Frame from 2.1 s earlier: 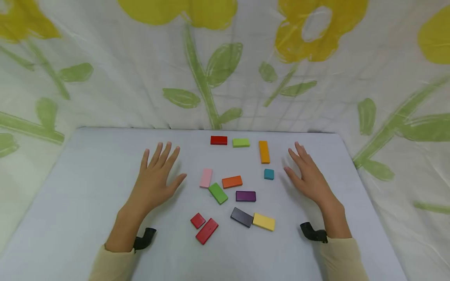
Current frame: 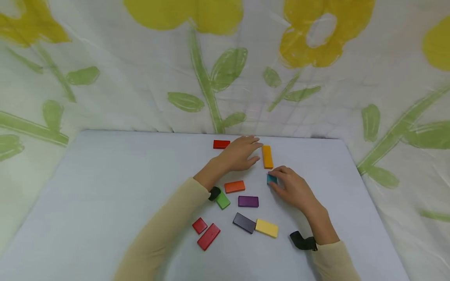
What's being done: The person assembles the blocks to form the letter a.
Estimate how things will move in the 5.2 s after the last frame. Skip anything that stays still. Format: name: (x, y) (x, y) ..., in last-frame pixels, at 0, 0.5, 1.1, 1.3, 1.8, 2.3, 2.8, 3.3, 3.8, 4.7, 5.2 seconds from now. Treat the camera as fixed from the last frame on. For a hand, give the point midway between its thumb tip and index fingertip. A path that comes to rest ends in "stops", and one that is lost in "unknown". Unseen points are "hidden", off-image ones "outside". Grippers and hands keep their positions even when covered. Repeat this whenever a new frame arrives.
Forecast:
long yellow-orange block: (268, 157) (268, 157) (258, 156) stops
small teal square block: (271, 180) (271, 179) (270, 179) (269, 179) (264, 179) (258, 176) (258, 175) (256, 172) stops
left hand: (258, 152) (268, 161) (257, 159) (257, 159) (254, 158) (254, 159) (255, 159) (252, 160) (251, 160) (252, 158) (248, 155)
right hand: (266, 179) (266, 180) (265, 180) (264, 179) (260, 180) (254, 178) (255, 176) (254, 175) (255, 175) (255, 173) (254, 167)

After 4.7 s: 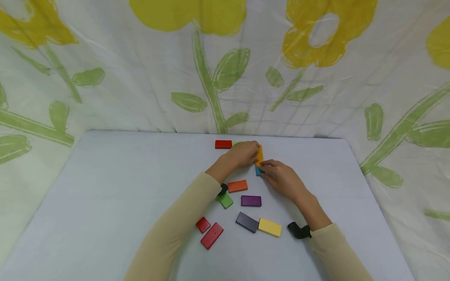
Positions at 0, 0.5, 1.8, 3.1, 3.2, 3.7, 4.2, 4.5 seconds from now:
lime green block: (238, 144) (238, 144) (238, 144) (245, 147) stops
left hand: (254, 158) (251, 155) (238, 150) (243, 148) stops

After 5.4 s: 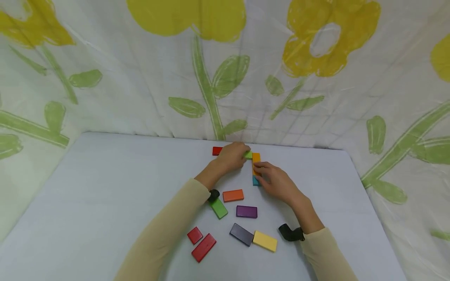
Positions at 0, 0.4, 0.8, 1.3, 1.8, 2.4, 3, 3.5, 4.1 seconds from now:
dark red rectangular block: (219, 151) (219, 151) (219, 151) (224, 152) (224, 152) (227, 154) stops
left hand: (245, 156) (237, 152) (229, 152) (223, 153) (223, 152) (227, 155) stops

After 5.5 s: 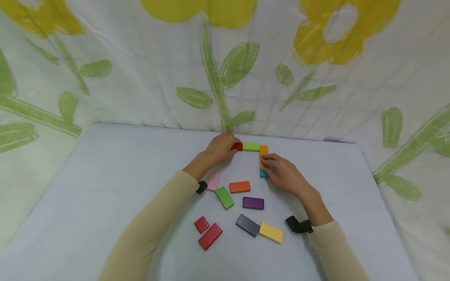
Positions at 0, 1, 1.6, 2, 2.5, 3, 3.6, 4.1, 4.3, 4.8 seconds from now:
left hand: (235, 149) (230, 148) (228, 162) (230, 170) (234, 179) (242, 189) (246, 192) (242, 194) stops

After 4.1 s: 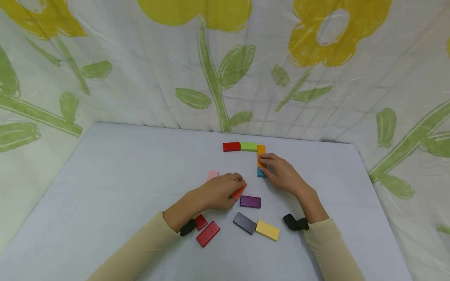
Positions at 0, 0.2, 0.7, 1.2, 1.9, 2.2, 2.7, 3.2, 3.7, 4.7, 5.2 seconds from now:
red-orange rectangular block: (239, 191) (239, 190) (239, 190) (240, 189) (254, 183) (259, 187) (261, 190) (261, 188) (262, 188) stops
left hand: (239, 192) (239, 192) (238, 192) (238, 191) (252, 184) (257, 189) (259, 192) stops

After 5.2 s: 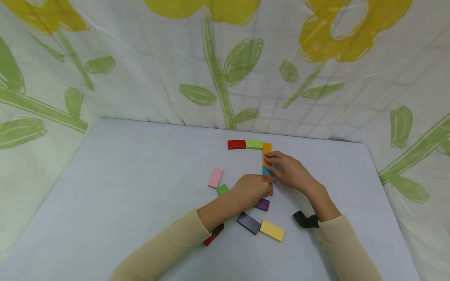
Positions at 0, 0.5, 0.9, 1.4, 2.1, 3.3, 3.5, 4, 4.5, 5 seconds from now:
left hand: (265, 192) (266, 190) (258, 186) (231, 181) (216, 178) (216, 177) (216, 176) (214, 178) (214, 176) (215, 173)

